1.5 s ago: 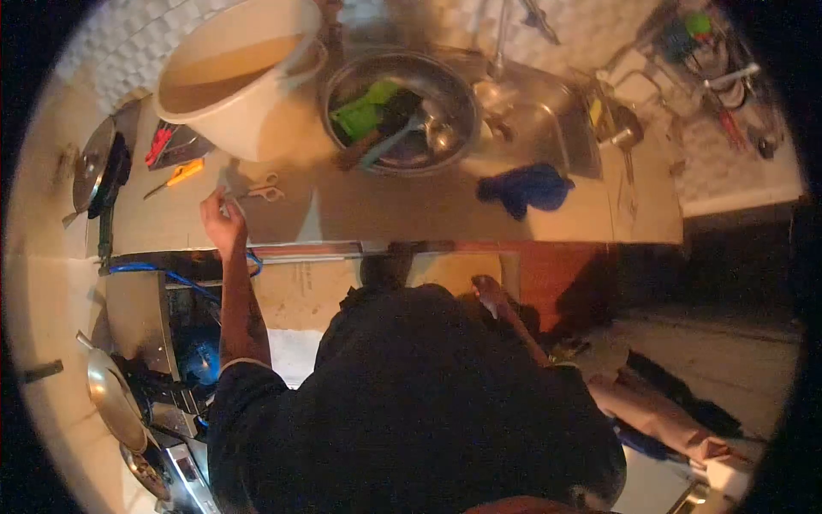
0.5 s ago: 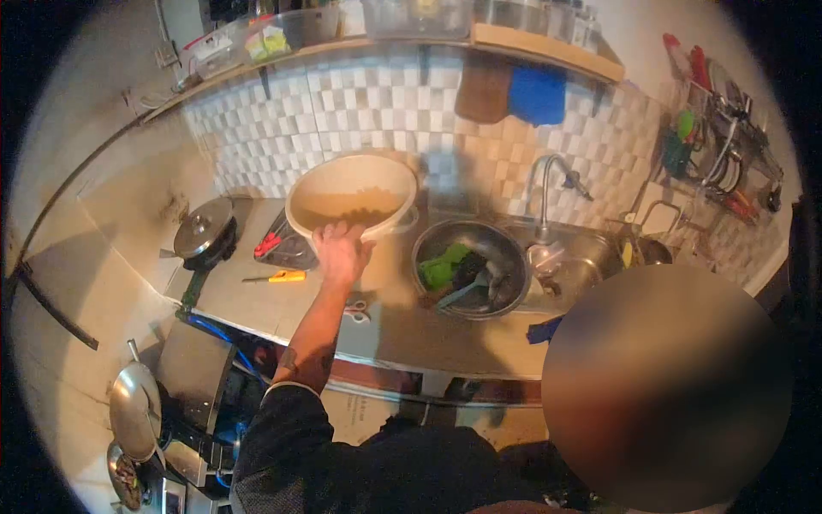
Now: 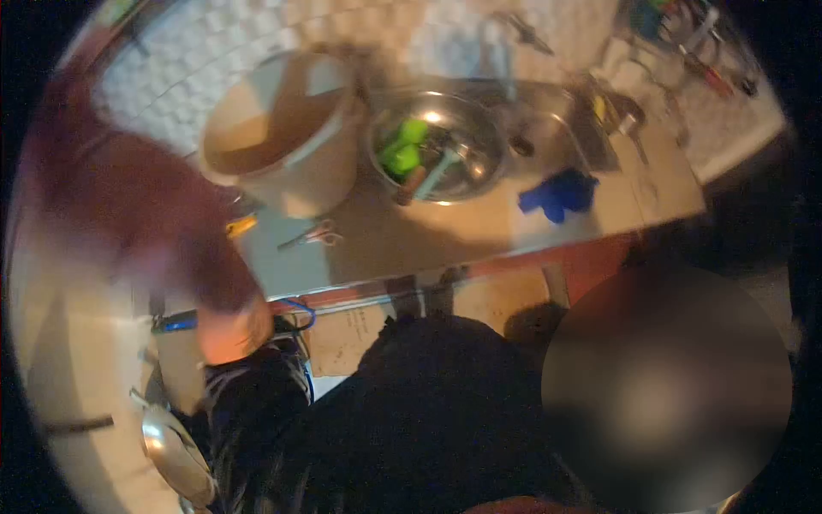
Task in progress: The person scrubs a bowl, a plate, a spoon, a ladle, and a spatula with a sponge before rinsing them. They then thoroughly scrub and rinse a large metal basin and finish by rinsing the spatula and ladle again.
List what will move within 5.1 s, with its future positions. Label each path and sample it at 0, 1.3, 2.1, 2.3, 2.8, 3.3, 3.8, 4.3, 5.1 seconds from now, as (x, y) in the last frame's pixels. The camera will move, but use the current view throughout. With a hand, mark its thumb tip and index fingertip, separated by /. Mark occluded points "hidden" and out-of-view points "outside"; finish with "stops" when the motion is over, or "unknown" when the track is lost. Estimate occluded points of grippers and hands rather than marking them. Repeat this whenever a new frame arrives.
yellow and green sponge: (601, 111) (601, 111) (601, 111) (600, 108) (583, 103) (509, 77) (500, 183) (565, 108) (409, 96)
clear plastic container: (646, 190) (646, 190) (646, 190) (646, 190) (646, 190) (661, 162) (646, 136) (652, 136) (604, 205)
left hand: (286, 127)/(175, 29) (643, 209)/(651, 195) (589, 54)/(588, 52) (609, 87)/(605, 80) (596, 103)/(593, 95) (530, 88)/(512, 78) (532, 184)/(515, 174) (583, 107)/(575, 74) (405, 90)/(393, 88)
right hand: (763, 253)/(773, 219) (760, 236)/(769, 218) (623, 304)/(624, 302) (609, 334)/(610, 334) (649, 266)/(655, 262) (662, 177)/(664, 168) (655, 143)/(653, 138) (655, 135)/(662, 123) (605, 189)/(612, 180)

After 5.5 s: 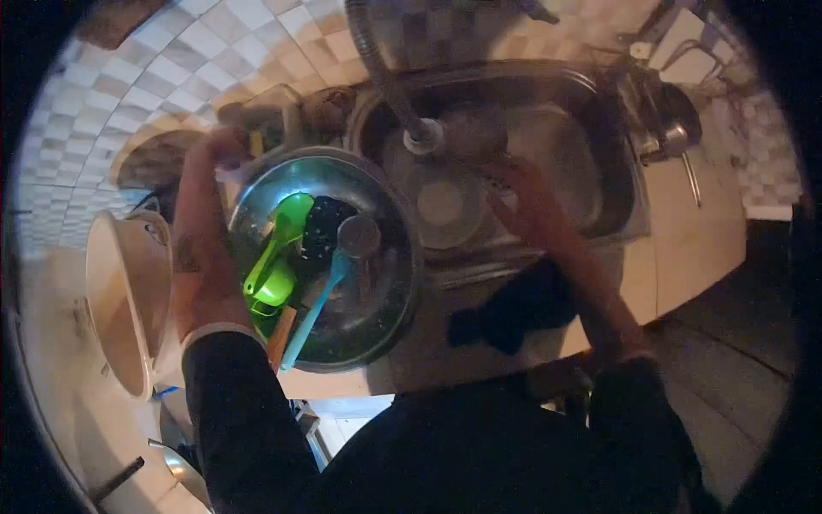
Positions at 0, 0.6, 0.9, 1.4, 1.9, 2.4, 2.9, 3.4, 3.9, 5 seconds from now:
yellow and green sponge: (254, 143) (212, 119) (210, 120) (206, 123) (199, 127) (446, 143) (587, 189) (623, 275) (715, 312) (573, 250)
clear plastic container: (501, 189) (502, 165) (503, 153) (503, 135) (568, 192) (563, 160) (552, 156) (572, 193) (617, 157) (570, 176)
left hand: (254, 153)/(249, 140) (216, 101)/(233, 109) (319, 254)/(321, 253) (262, 141)/(257, 127) (210, 99)/(218, 76) (595, 192)/(572, 173) (573, 195)/(553, 179) (583, 244)/(569, 214) (683, 306)/(695, 254) (569, 243)/(564, 220)
right hand: (497, 198)/(496, 167) (464, 158)/(462, 123) (492, 152)/(484, 128) (526, 167)/(549, 120) (586, 201)/(585, 185) (608, 186)/(568, 173) (544, 228)/(559, 180) (603, 259)/(599, 210) (633, 238)/(638, 189) (577, 215)/(574, 165)

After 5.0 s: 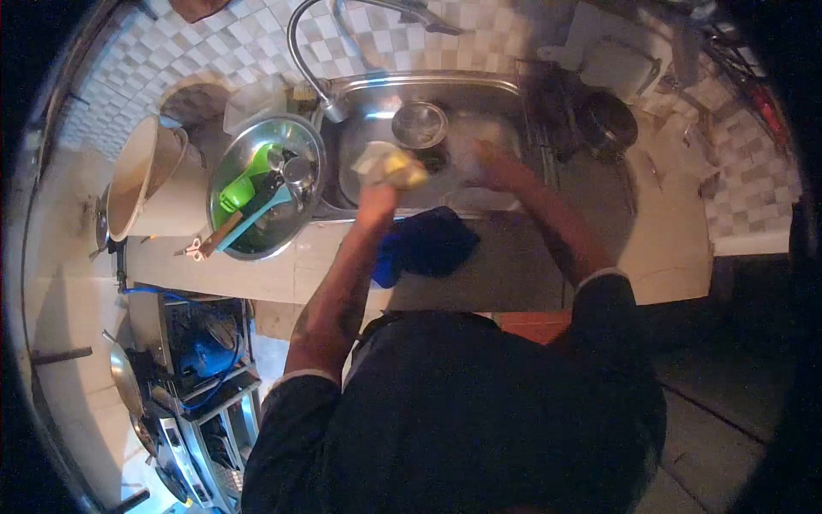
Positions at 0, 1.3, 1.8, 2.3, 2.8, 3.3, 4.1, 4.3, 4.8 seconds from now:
yellow and green sponge: (402, 170) (326, 174) (321, 175) (206, 100) (267, 96) (384, 105) (371, 136) (368, 142) (369, 168)
small steel bowl: (420, 126) (420, 126) (420, 126) (433, 144) (398, 141) (393, 137) (438, 125) (418, 159) (409, 202)
left hand: (412, 173)/(414, 160) (307, 160)/(330, 156) (307, 157)/(326, 152) (200, 103)/(199, 93) (268, 114)/(268, 105) (378, 107)/(372, 95) (412, 143)/(416, 133) (386, 161)/(377, 137) (373, 186)/(361, 164)
right hand: (463, 182)/(467, 143) (579, 331)/(572, 331) (524, 400)/(533, 394) (418, 162)/(419, 155) (403, 158)/(408, 145) (395, 139)/(397, 132) (427, 180)/(419, 151) (430, 213)/(423, 175) (423, 213)/(440, 182)

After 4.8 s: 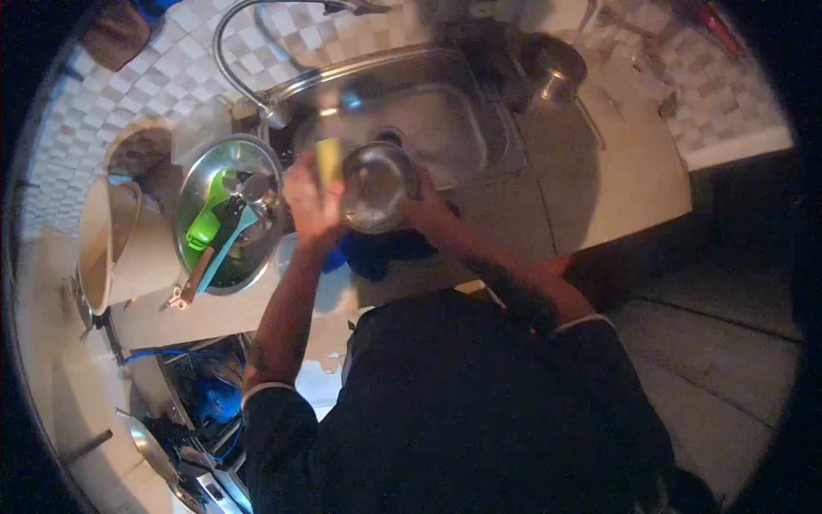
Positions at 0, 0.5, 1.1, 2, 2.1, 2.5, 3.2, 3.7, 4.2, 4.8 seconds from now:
yellow and green sponge: (327, 163) (385, 164) (379, 165) (234, 255) (251, 247) (326, 152) (344, 146) (391, 154) (317, 51) (244, 155)
small steel bowl: (376, 188) (398, 171) (379, 124) (417, 106) stops
white plastic plate: (332, 170) (332, 170) (330, 168) (327, 164) (325, 154) (353, 139) (380, 123) (384, 127) (404, 91) (387, 81)
left hand: (336, 181)/(319, 161) (392, 169)/(391, 160) (370, 160)/(357, 155) (205, 261)/(227, 240) (230, 250)/(246, 234) (341, 158)/(321, 144) (357, 148)/(330, 126) (386, 152)/(367, 128) (349, 53)/(343, 50) (369, 101)/(361, 94)
right hand: (394, 195)/(403, 160) (412, 179)/(422, 130) (397, 136)/(401, 118) (343, 146)/(350, 141) (344, 132)/(351, 129) (390, 124)/(394, 112) (411, 81)/(411, 91) (410, 96)/(407, 100) (427, 40)/(429, 42) (439, 72)/(425, 66)

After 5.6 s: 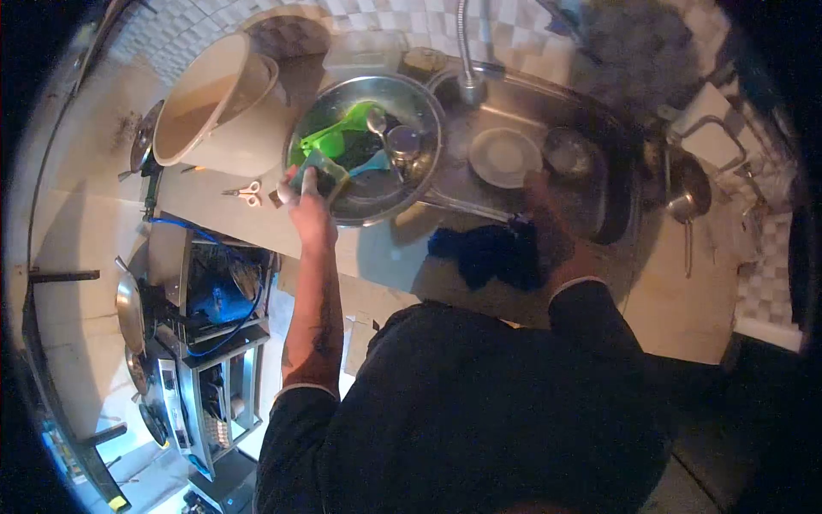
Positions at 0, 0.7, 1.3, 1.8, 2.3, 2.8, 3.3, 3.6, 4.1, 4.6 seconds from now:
yellow and green sponge: (321, 176) (376, 44) (380, 34) (460, 104) (564, 186) (541, 196) (461, 212) (398, 226) (309, 102) hidden
metal spoon: (376, 121) (373, 109) (437, 91) (497, 143) (547, 161) (530, 155) (582, 152) hidden hidden hidden
small steel cup ladle: (403, 141) (403, 141) (403, 141) (403, 141) (403, 141) (403, 141) (403, 141) (403, 141) (388, 135) (550, 178)
left hand: (315, 169)/(298, 166) (371, 41)/(367, 26) (388, 42)/(388, 28) (479, 117)/(464, 97) (568, 144)/(565, 139) (548, 185)/(547, 167) (536, 228)/(525, 221) (402, 202)/(397, 200) (300, 104)/(288, 89) (381, 64)/(382, 55)
right hand: (519, 168)/(526, 160) (370, 132)/(374, 124) (443, 124)/(438, 123) (513, 170)/(502, 166) (578, 223)/(574, 199) (567, 212)/(562, 200) (560, 160)/(560, 156) (562, 149)/(564, 142) (386, 153)/(385, 137) (540, 169)/(542, 162)

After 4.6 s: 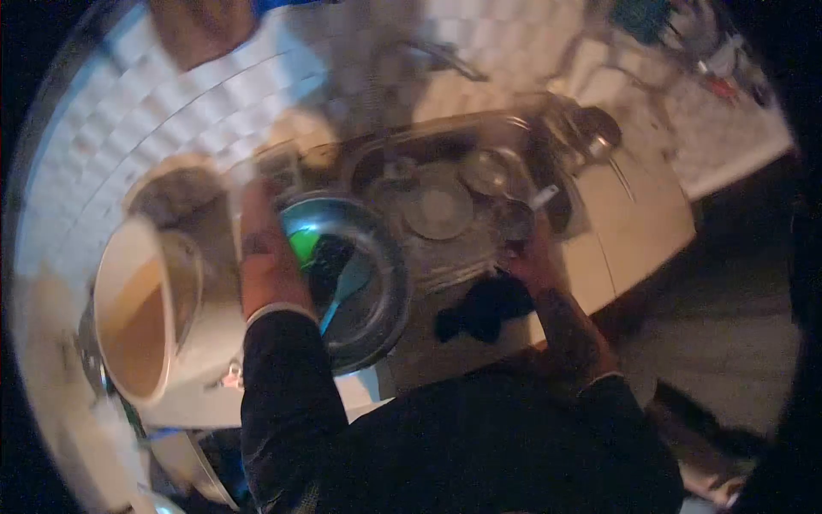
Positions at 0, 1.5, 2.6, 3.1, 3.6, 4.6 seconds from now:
yellow and green sponge: hidden (523, 231) (501, 215) (433, 267) (303, 351) hidden
small steel cup ladle: (514, 220) (528, 206) (511, 214) (472, 216) hidden hidden
light blue spatula: (339, 296) (339, 296) (339, 296) (339, 296) (339, 296) (483, 254)
left hand: (282, 182)/(277, 172) (531, 253)/(520, 232) (528, 217)/(515, 195) (409, 256)/(430, 245) (317, 350)/(295, 338) (275, 178)/(264, 176)
right hand: (510, 222)/(503, 212) (545, 201)/(531, 190) (521, 240)/(510, 221) (482, 227)/(475, 222) (402, 222)/(398, 218) (492, 280)/(481, 269)

